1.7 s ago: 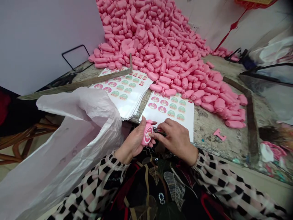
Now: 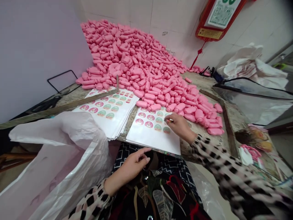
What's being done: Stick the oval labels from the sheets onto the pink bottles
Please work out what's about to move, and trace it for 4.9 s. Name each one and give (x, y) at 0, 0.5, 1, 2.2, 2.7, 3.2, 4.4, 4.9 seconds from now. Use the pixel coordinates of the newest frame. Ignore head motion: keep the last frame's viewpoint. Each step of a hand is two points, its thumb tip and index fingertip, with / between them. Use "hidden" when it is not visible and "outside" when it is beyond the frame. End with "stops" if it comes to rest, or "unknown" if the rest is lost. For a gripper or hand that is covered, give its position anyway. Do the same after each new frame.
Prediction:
pink bottle: (155, 108) (155, 109) (186, 133) (191, 135) stops
white label sheet: (154, 128) (154, 128) (154, 128) (155, 121) (155, 119) (152, 118) (150, 126) (124, 113)
left hand: (150, 159)/(151, 150) (145, 158)/(146, 150) (149, 157)/(150, 150) (151, 132)/(152, 131) (154, 121)/(149, 117) (151, 120)/(149, 109) (133, 142)/(134, 130) (122, 129)/(120, 124)
right hand: (169, 121)/(165, 119) (159, 114)/(158, 111) (186, 133)/(185, 129) (167, 140)/(160, 136) (162, 139)/(154, 136) (177, 125)/(178, 123) (182, 119)/(179, 118) (146, 108)/(144, 106)

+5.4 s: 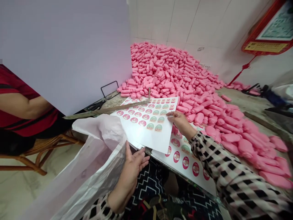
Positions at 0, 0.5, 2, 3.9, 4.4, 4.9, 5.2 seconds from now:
pink bottle: (234, 172) (234, 172) (234, 172) (234, 172) (231, 165) (228, 158) (199, 128)
white label sheet: (146, 122) (137, 117) stops
pink bottle: hidden hidden hidden hidden (211, 164) (204, 170) (200, 168)
left hand: (146, 152)/(126, 144) (148, 156)/(131, 145) (176, 168)/(175, 161) (193, 149)/(200, 144) (220, 174)/(216, 171) (216, 181)/(208, 173) (213, 180)/(205, 173)
right hand: (168, 119)/(167, 116) (151, 118)/(150, 114) (214, 124)/(211, 126) (234, 138)/(235, 138) (229, 160)/(224, 157) (224, 160)/(223, 154) (195, 132)/(196, 126)

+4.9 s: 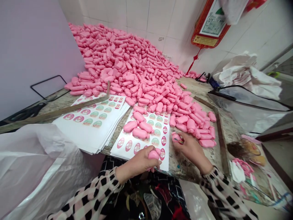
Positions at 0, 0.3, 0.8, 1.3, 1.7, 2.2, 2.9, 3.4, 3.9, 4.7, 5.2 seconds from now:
pink bottle: (177, 139) (156, 118) hidden hidden hidden hidden hidden hidden hidden hidden hidden
pink bottle: (154, 156) (152, 156) (160, 145) (165, 141) (165, 141) (166, 141) (166, 141) (166, 138) (157, 139) (158, 140) (161, 142)
pink oval label: (165, 130) (165, 130) (165, 130) (165, 130) (165, 130) (165, 130) (165, 129) (174, 124) (160, 138) (158, 139) (162, 143)
left hand: (162, 162)/(158, 157) (160, 163)/(157, 158) (163, 150)/(162, 148) (166, 146)/(167, 136) (166, 146)/(168, 136) (167, 147)/(170, 136) (169, 147)/(169, 136) (172, 139)/(170, 134) (153, 123)/(165, 131) (154, 124)/(167, 131) (158, 126)/(168, 135)
right hand: (174, 141)/(175, 136) (153, 122)/(155, 117) (173, 127)/(171, 128) (172, 129)/(171, 130) (171, 129)/(170, 130) (170, 130)/(170, 132) (168, 127)/(171, 129) (178, 125)/(179, 127) (166, 138)/(168, 140) (163, 139)/(165, 142) (165, 138)/(166, 140)

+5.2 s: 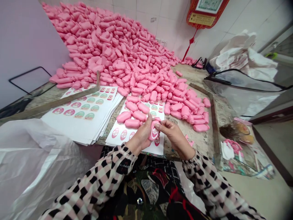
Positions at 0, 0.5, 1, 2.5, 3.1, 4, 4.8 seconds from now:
pink bottle: (154, 129) (168, 140) (190, 180) hidden hidden hidden hidden
pink bottle: (133, 123) (133, 123) (137, 123) (155, 140) (157, 141) (148, 132) (146, 134)
pink oval label: (155, 130) (168, 142) hidden hidden hidden hidden hidden
pink oval label: hidden hidden (159, 128) (159, 128) (159, 128) (160, 123) (147, 134)
left hand: (150, 114)/(161, 121) (167, 132)/(169, 127) (139, 127)/(139, 123) (160, 143)/(161, 134) (160, 147)/(163, 134) (151, 123)/(156, 127) (143, 118)/(156, 125)
right hand: (157, 125)/(159, 127) (171, 132)/(170, 135) (191, 184)/(192, 186) (165, 127)/(165, 128) (161, 127)/(165, 130) (164, 124)/(167, 127) (151, 133)/(155, 136)

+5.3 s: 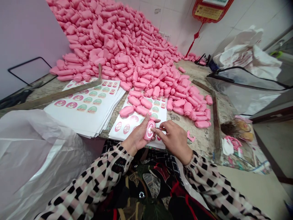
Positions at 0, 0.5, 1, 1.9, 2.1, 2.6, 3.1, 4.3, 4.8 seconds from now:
pink bottle: (149, 130) (161, 135) (194, 167) hidden hidden hidden hidden hidden hidden
pink bottle: (142, 111) (142, 111) (142, 111) (142, 111) (143, 111) (159, 140) (159, 151) stops
pink oval label: (150, 130) (162, 137) hidden hidden hidden hidden hidden hidden hidden
left hand: (148, 114)/(159, 120) (164, 127)/(168, 127) (175, 151)/(176, 140) (164, 142)/(166, 140) (156, 135)/(158, 134) (164, 146)/(163, 144) (156, 153)/(163, 142) stops
right hand: (156, 129)/(160, 130) (164, 130)/(163, 133) (193, 170)/(194, 168) (154, 117)/(154, 113) (149, 117)/(149, 112) (173, 134)/(168, 131) (168, 134)/(166, 135) (166, 133)/(166, 135) (164, 135)/(165, 138)

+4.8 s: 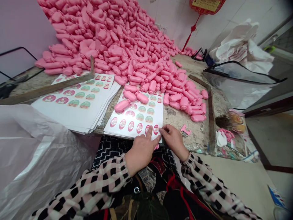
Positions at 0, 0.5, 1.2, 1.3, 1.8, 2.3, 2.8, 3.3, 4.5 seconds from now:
pink bottle: (157, 146) (156, 147) (148, 136) (145, 134) (145, 136) (146, 136) (149, 138) (156, 138) (156, 138)
pink oval label: (156, 130) (156, 130) (161, 123) (153, 130) (147, 135) (148, 135) (149, 139) (157, 139) (156, 138)
left hand: (153, 147)/(160, 135) (152, 147)/(160, 133) (151, 125)/(156, 128) (144, 119)/(153, 125) (145, 121)/(155, 126) (143, 120)/(155, 126) (145, 121)/(155, 129) (164, 147)/(160, 130) (147, 125)/(162, 131)
right hand: (161, 129)/(162, 132) (159, 128)/(162, 131) (166, 126)/(168, 127) (159, 130)/(162, 131) (152, 136)/(156, 137) (152, 136)/(155, 138) (153, 134)/(154, 133) (160, 137)/(157, 136) (156, 138)/(161, 131)

